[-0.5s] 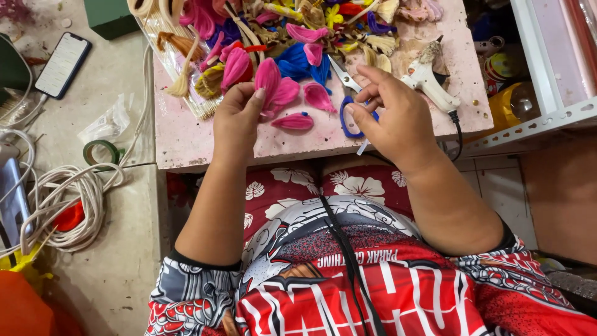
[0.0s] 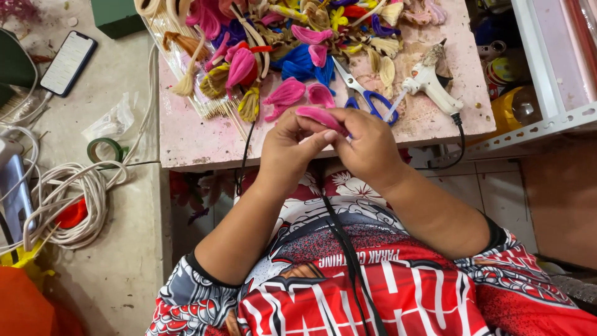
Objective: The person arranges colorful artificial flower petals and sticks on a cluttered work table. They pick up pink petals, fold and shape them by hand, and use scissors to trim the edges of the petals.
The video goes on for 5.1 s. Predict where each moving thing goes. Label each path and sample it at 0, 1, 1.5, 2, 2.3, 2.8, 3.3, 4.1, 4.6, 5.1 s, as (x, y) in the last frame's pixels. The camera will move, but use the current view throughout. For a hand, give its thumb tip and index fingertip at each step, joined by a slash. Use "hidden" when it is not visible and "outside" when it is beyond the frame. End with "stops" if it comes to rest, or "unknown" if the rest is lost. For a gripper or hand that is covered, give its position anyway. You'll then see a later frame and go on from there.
pink artificial petal: (319, 117) (312, 123) (310, 129) (314, 131) (305, 134) (273, 127) (276, 123) (277, 117) (302, 131) (302, 134)
blue-handled scissors: (360, 91) (360, 91) (360, 91) (360, 91) (360, 91) (357, 91) (355, 96) (349, 163) stops
left hand: (332, 133)/(320, 131) (327, 122)/(318, 122) (328, 132)/(317, 123) (329, 141)/(312, 129) (314, 129)/(306, 127) (296, 127)/(291, 119) (259, 110)/(278, 105) (294, 111)/(290, 106) (321, 126)/(315, 122) (319, 129)/(313, 125)
right hand: (320, 127)/(322, 110) (325, 140)/(321, 156) (322, 147)/(315, 162) (325, 148)/(320, 166) (323, 153)/(317, 168) (361, 115)/(371, 79) (355, 103)/(356, 77) (343, 199)/(351, 152) (338, 188)/(354, 147) (336, 183)/(341, 156)

